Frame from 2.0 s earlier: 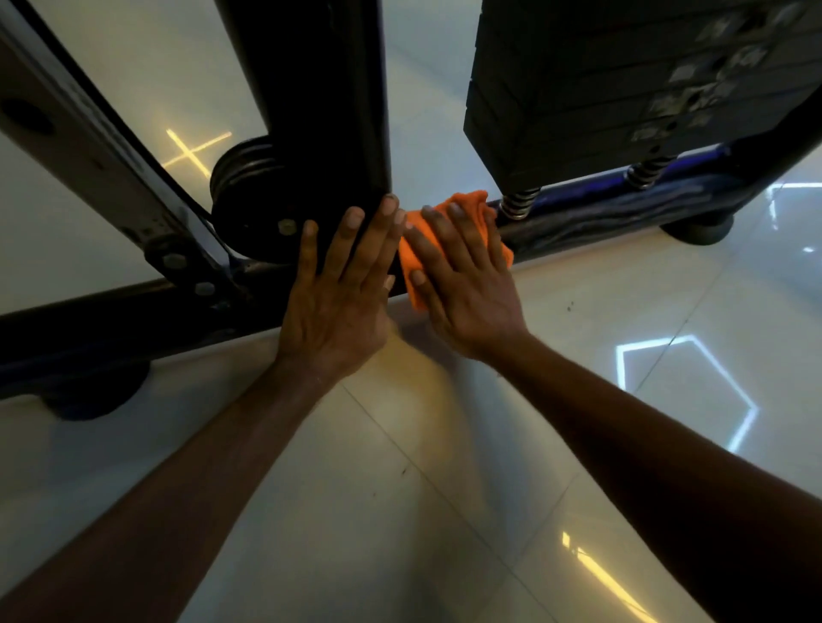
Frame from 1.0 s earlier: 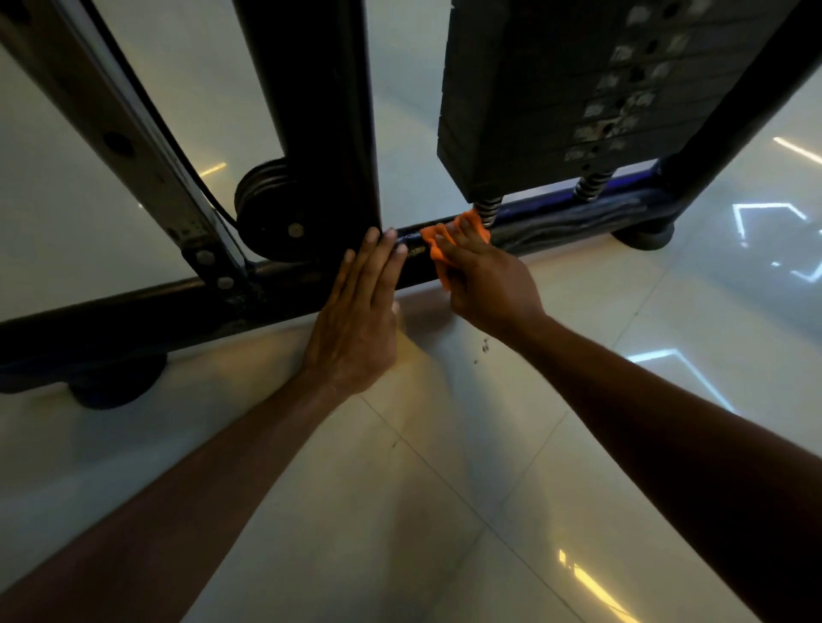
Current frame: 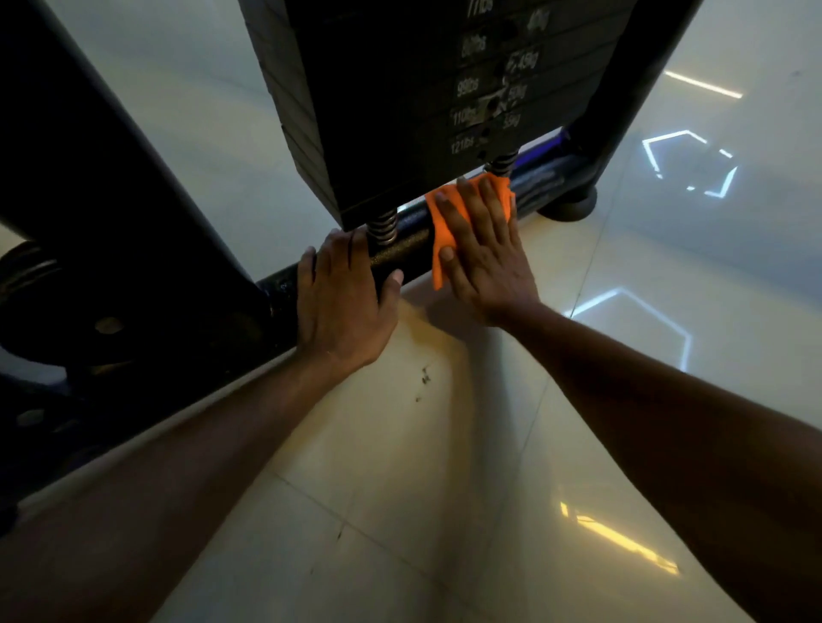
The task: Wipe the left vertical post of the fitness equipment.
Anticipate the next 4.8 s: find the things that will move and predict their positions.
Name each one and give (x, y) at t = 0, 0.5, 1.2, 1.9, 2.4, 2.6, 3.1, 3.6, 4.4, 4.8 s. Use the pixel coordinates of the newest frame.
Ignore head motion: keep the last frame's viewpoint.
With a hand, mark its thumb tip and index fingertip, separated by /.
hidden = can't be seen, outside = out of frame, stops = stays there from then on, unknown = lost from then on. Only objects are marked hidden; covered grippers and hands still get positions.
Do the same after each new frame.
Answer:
orange cleaning cloth: (469, 221) (459, 225) (461, 222) (477, 228) (552, 195) (539, 188) (553, 170) (553, 168) (571, 168) (558, 172)
left hand: (390, 271)/(361, 228) (385, 264)/(358, 229) (375, 269)/(359, 226) (421, 311)/(378, 261) (501, 239)/(483, 188) (487, 211)/(464, 172) (499, 210)/(469, 177) stops
right hand: (446, 243)/(457, 189) (424, 250)/(433, 198) (430, 242)/(450, 188) (468, 253)/(460, 205) (535, 203)/(538, 161) (509, 216)/(522, 167) (526, 190)/(529, 147) (540, 189)/(533, 144) (554, 178)/(559, 134) (531, 180)/(531, 144)

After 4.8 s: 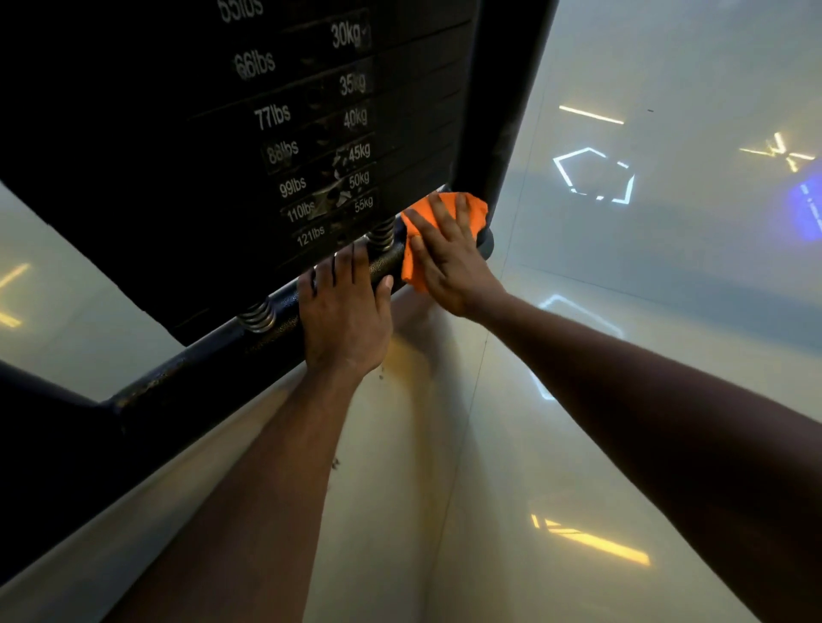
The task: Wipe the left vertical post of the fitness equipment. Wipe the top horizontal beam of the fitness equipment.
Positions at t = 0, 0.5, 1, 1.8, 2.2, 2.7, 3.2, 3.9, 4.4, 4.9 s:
orange cleaning cloth: (441, 230) (447, 254) (547, 445) hidden hidden hidden hidden hidden hidden hidden
left hand: (384, 277)/(353, 243) (380, 298)/(357, 248) (383, 510)/(360, 430) unknown
right hand: (414, 241)/(412, 204) (435, 274)/(423, 231) (528, 462)/(491, 398) unknown

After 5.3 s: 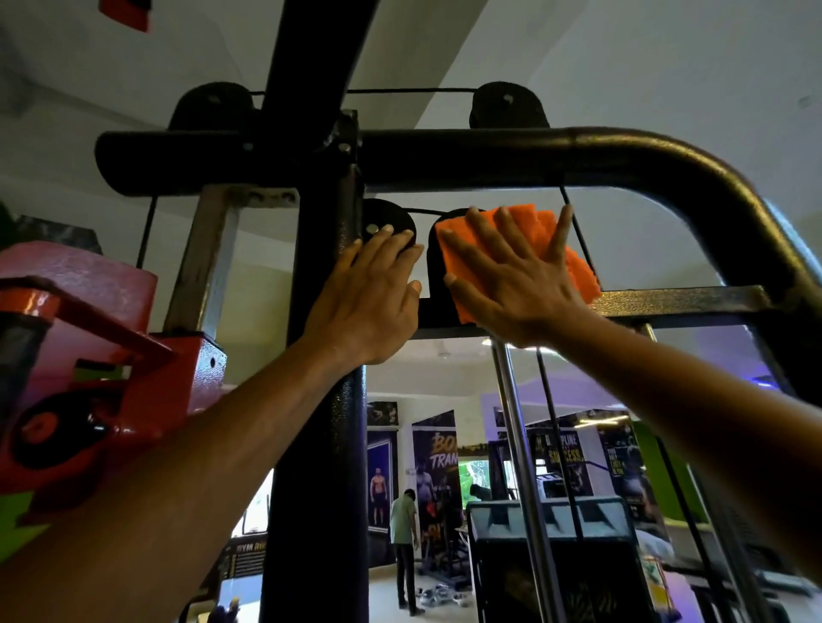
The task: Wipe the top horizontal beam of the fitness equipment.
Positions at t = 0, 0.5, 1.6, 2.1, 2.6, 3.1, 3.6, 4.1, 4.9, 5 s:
orange cleaning cloth: (514, 262) (504, 260) (640, 327) (695, 324) (764, 312) (773, 302) (813, 296) outside (820, 269) (796, 248)
left hand: (417, 276)/(416, 234) (421, 278)/(422, 234) (531, 321)/(524, 270) (590, 328)/(579, 277) (649, 322)/(638, 273) (678, 319)/(646, 273) (727, 320)/(699, 277) (796, 265)/(766, 287) (734, 176)/(723, 237) (732, 179)/(711, 237)
right hand: (454, 280)/(454, 220) (457, 264)/(458, 215) (577, 342)/(579, 282) (641, 335)/(633, 278) (727, 323)/(717, 271) (729, 312)/(719, 262) (784, 285)/(743, 261) (792, 287)/(799, 236) (800, 272)/(810, 219) (774, 246)/(783, 198)

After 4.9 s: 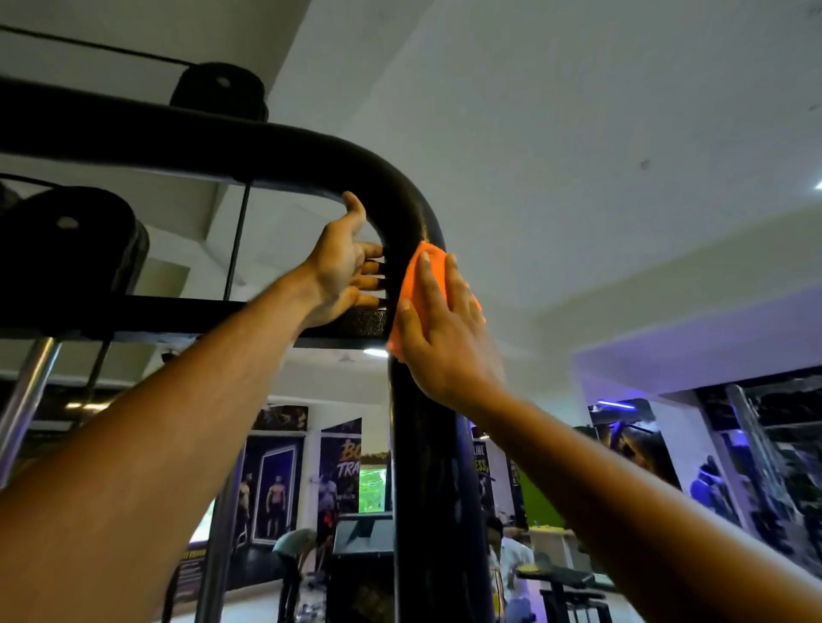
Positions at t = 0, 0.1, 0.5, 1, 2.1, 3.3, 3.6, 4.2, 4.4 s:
orange cleaning cloth: (430, 301) (429, 278) (430, 281) (423, 262) (424, 393) outside (438, 556) outside outside
left hand: (360, 194)/(399, 260) (360, 198)/(392, 259) (356, 190)/(394, 260) (348, 186)/(388, 251) (376, 321)/(404, 346) (393, 459)/(412, 461) (388, 460)/(413, 471) (404, 546)/(413, 532) (404, 579)/(409, 552)
right hand: (406, 301)/(429, 249) (403, 273)/(425, 226) (395, 280)/(419, 228) (391, 263)/(409, 213) (390, 400)/(409, 339) outside/(437, 588) (408, 576)/(440, 491) outside outside

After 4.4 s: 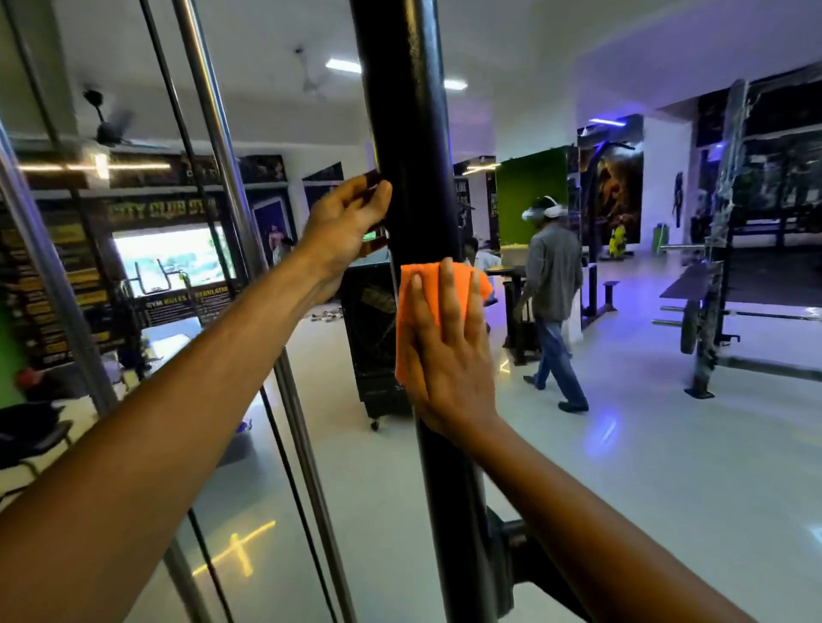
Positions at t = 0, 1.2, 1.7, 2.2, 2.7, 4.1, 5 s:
orange cleaning cloth: (439, 317) (438, 355) (440, 413) (446, 473) (461, 505) (464, 501) (488, 585)
left hand: (388, 190)/(391, 179) (404, 302)/(400, 282) (408, 333)/(406, 309) (410, 362)/(411, 340) (415, 389)/(415, 366) (427, 457)/(425, 436) (434, 494)/(428, 471)
right hand: (403, 333)/(427, 273) (420, 368)/(449, 320) (424, 424)/(453, 376) (432, 482)/(459, 434) (441, 536)/(455, 482) (437, 533)/(460, 475) outside/(480, 564)

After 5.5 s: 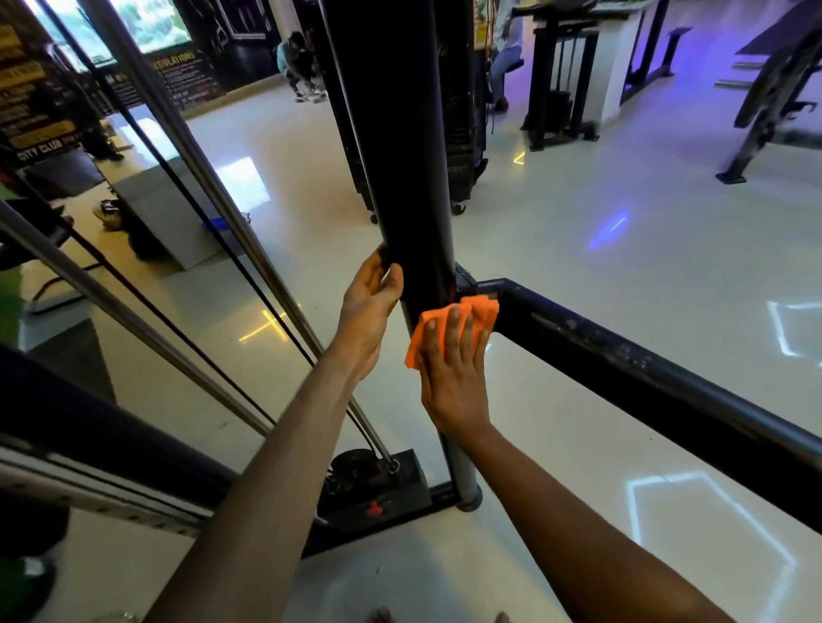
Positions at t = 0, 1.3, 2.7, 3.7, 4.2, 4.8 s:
orange cleaning cloth: (452, 329) (449, 368) (446, 398) (447, 438) (452, 441) (453, 454)
left hand: (402, 267)/(395, 244) (412, 316)/(414, 301) (419, 368)/(423, 350) (429, 397)/(432, 382) (432, 414)/(432, 399) (437, 423)/(437, 406)
right hand: (426, 357)/(448, 313) (427, 389)/(452, 353) (424, 410)/(445, 393) (440, 441)/(457, 426) (441, 445)/(457, 428) (445, 454)/(464, 443)

